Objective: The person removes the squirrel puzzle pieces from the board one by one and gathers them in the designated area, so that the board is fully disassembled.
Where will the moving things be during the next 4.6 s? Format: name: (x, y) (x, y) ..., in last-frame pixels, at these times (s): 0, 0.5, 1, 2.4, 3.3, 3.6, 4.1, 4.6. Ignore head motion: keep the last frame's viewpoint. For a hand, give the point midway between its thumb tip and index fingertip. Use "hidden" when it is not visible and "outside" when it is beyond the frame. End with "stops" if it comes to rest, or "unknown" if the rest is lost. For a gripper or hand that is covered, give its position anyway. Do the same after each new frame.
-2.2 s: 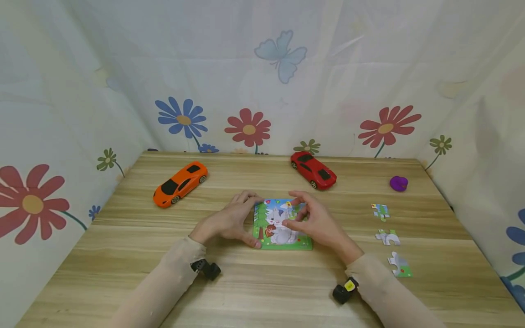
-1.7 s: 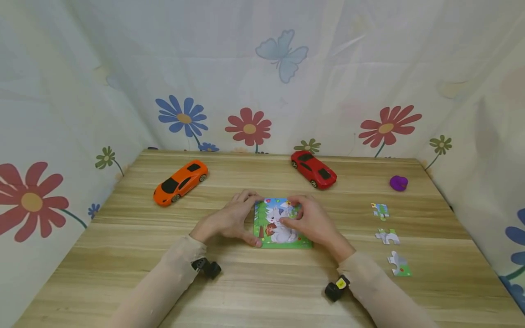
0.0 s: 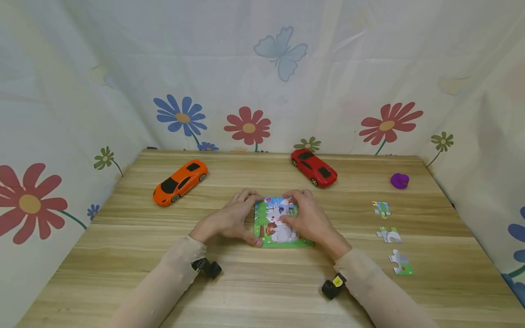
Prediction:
blue sky puzzle piece with squirrel ear: (281, 205) (283, 205) (282, 202) (363, 183) (357, 203) (355, 207) stops
right hand: (276, 206) (279, 205) (280, 203) (357, 184) (351, 202) (347, 206) stops

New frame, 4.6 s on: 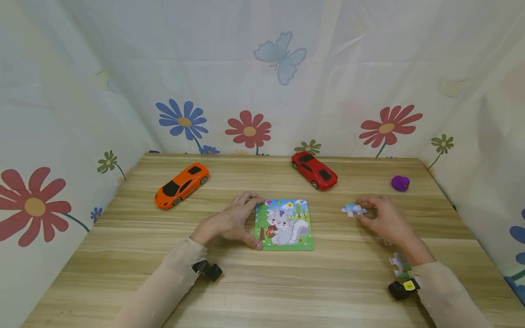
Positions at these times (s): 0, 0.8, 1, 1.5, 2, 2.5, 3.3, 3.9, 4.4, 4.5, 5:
right hand: (350, 209) (349, 202) (347, 192) (322, 183) (301, 190) (286, 204) (278, 220) stops

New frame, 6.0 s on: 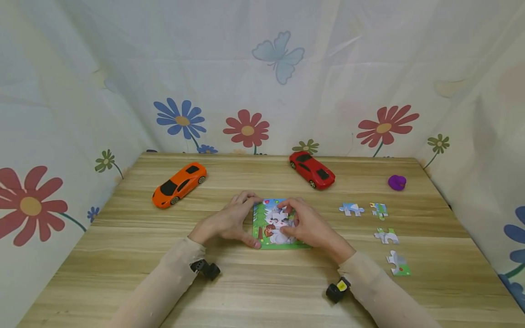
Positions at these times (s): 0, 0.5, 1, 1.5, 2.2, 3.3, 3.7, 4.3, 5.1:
white squirrel face puzzle piece: (280, 218) (281, 218) (281, 217) (302, 198) (340, 204) (357, 232) stops
right hand: (274, 217) (276, 216) (278, 211) (297, 196) (333, 200) (349, 227) (349, 228) (349, 227) (338, 216)

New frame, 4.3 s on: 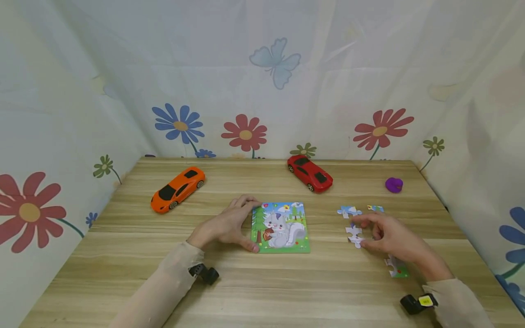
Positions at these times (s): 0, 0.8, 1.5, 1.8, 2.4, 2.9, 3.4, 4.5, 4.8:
right hand: (347, 230) (336, 218) (295, 209) (282, 216) (277, 229) (274, 233) (273, 236) stops

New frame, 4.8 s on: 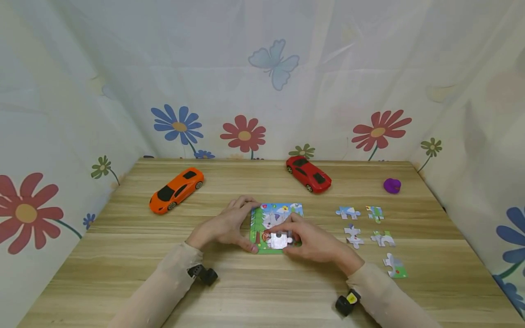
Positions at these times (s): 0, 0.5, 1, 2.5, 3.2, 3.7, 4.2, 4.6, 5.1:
white squirrel body puzzle piece: (279, 241) (279, 239) (286, 228) (361, 234) (362, 262) (362, 266) stops
right hand: (270, 239) (270, 238) (279, 227) (351, 231) (353, 257) (352, 263) (352, 263) (352, 263) (350, 258)

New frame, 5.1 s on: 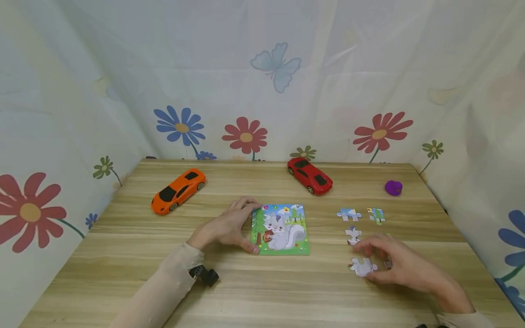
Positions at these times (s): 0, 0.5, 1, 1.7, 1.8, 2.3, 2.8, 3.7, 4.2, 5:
right hand: (351, 260) (347, 238) (331, 203) (293, 178) (289, 179) (269, 197) (264, 214) stops

